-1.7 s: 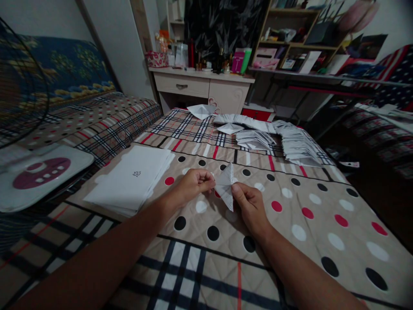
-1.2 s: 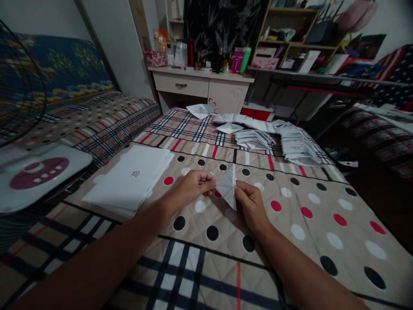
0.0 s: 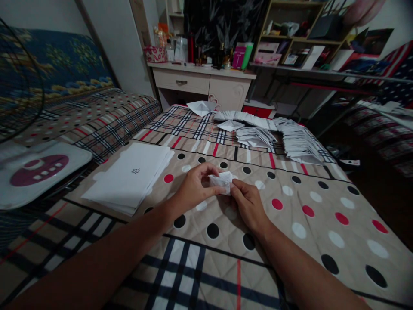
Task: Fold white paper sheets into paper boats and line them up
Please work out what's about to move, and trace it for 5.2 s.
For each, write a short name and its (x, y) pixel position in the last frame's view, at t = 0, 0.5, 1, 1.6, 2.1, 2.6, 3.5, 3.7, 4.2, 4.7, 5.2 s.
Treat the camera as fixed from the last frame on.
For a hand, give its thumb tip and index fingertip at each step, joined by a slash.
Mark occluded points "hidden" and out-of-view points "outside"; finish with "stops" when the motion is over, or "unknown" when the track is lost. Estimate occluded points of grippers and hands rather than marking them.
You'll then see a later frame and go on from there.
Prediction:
white folded paper boat: (222, 183) (219, 190) (218, 196) (216, 193) (220, 193) (219, 197) (222, 186) (220, 187) (222, 181) (225, 185) (226, 186)
left hand: (228, 191)/(218, 176) (225, 189)/(223, 181) (224, 192)/(220, 188) (224, 188)/(220, 185) (223, 187)/(219, 185) (222, 188)/(218, 187) (221, 188)/(217, 190) (220, 183)/(217, 181) (224, 179)/(219, 187) (223, 186)/(219, 188) (223, 187)/(218, 191)
right hand: (228, 184)/(227, 197) (226, 190)/(227, 204) (226, 194)/(226, 207) (219, 190)/(222, 208) (228, 182)/(228, 196) (223, 189)/(226, 202) (225, 182)/(227, 188) (223, 183)/(226, 194) (222, 185)/(226, 200) (224, 189)/(222, 183) (230, 190)/(223, 188)

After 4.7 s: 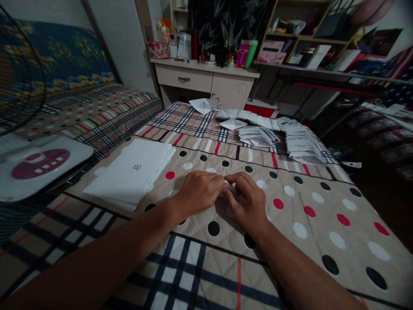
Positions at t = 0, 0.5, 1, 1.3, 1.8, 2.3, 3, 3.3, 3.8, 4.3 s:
left hand: (225, 184)/(221, 187) (225, 186)/(219, 189) (219, 183)/(224, 184) (224, 196)/(220, 188) (216, 188)/(223, 181) (216, 185)/(220, 183) (219, 183)/(217, 182) (220, 188)/(223, 174) (220, 186)/(223, 182) (220, 183)/(222, 179)
right hand: (226, 187)/(224, 181) (233, 188)/(226, 186) (247, 174)/(244, 176) (248, 173)/(246, 174) (242, 185)/(239, 182) (237, 185)/(228, 178) (225, 183)/(227, 185) (225, 186)/(231, 191) (225, 186)/(232, 190) (224, 184)/(233, 179)

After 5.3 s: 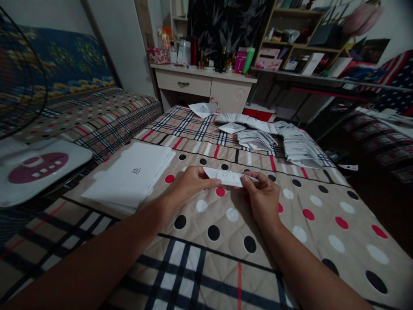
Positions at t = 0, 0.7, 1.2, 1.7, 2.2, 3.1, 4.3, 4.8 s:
white folded paper boat: (227, 177) (231, 180) (230, 175) (225, 173) (221, 177) (231, 171) (257, 143) hidden
left hand: (222, 182)/(220, 177) (232, 185)/(227, 185) (223, 176)/(225, 186) (209, 164)/(212, 181) (216, 172)/(217, 167) (220, 182)/(223, 165) (215, 181)/(223, 172) (200, 174)/(203, 174)
right hand: (241, 175)/(242, 174) (227, 184)/(230, 186) (243, 176)/(235, 184) (263, 168)/(245, 168) (234, 179)/(234, 179) (246, 171)/(242, 170) (256, 151)/(257, 151) (241, 170)/(244, 163)

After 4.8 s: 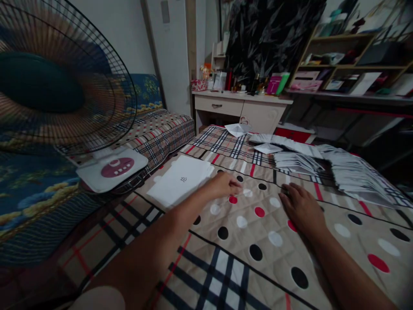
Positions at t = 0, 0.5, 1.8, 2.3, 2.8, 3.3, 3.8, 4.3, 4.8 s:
white paper sheet with small black drawing: (181, 181) (181, 181) (181, 181) (181, 181) (181, 181) (181, 181) (181, 181) (186, 185) (191, 185)
left hand: (240, 191)/(242, 191) (204, 180)/(198, 162) (204, 162)/(207, 159) (199, 160)/(202, 161) (201, 162)/(203, 162) (201, 164)/(207, 159) (201, 166)/(209, 157) (201, 166)/(209, 161) (207, 160)/(207, 161)

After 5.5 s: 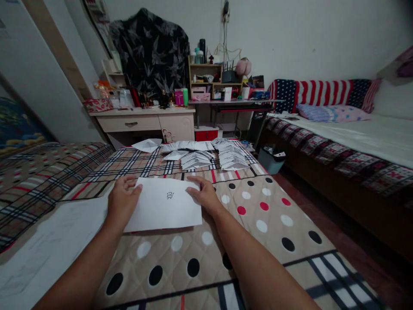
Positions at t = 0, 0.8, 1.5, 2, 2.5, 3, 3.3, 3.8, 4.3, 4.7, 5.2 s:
white paper sheet with small black drawing: (164, 203) (166, 178) (166, 213) (166, 197) (161, 198) (165, 196) (166, 195) (167, 205) (164, 198) (162, 192) (157, 202)
left hand: (142, 184)/(135, 177) (156, 196)/(159, 189) (156, 204)/(150, 192) (150, 207)/(143, 187) (144, 211)/(147, 202) (153, 213)/(154, 208) (153, 210)/(152, 210) (154, 209)/(151, 209) (149, 206)/(144, 211) (147, 205)/(145, 205) (139, 200)/(142, 204)
right hand: (187, 186)/(187, 180) (206, 168)/(201, 167) (182, 195)/(180, 178) (186, 194)/(182, 191) (181, 199)/(177, 194) (179, 201)/(183, 207) (180, 196)/(184, 201) (183, 199)/(190, 204) (180, 188)/(186, 194) (179, 187)/(184, 194) (173, 195)/(179, 199)

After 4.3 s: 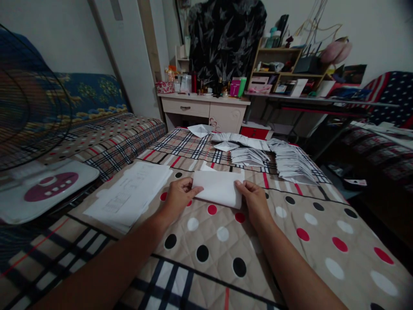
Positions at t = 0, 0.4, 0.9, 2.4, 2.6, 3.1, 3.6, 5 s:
left hand: (203, 188)/(196, 190) (202, 187)/(198, 186) (197, 179)/(197, 184) (201, 185)/(197, 185) (198, 181)/(194, 180) (200, 184)/(195, 184) (200, 185)/(196, 184) (198, 182)/(194, 181)

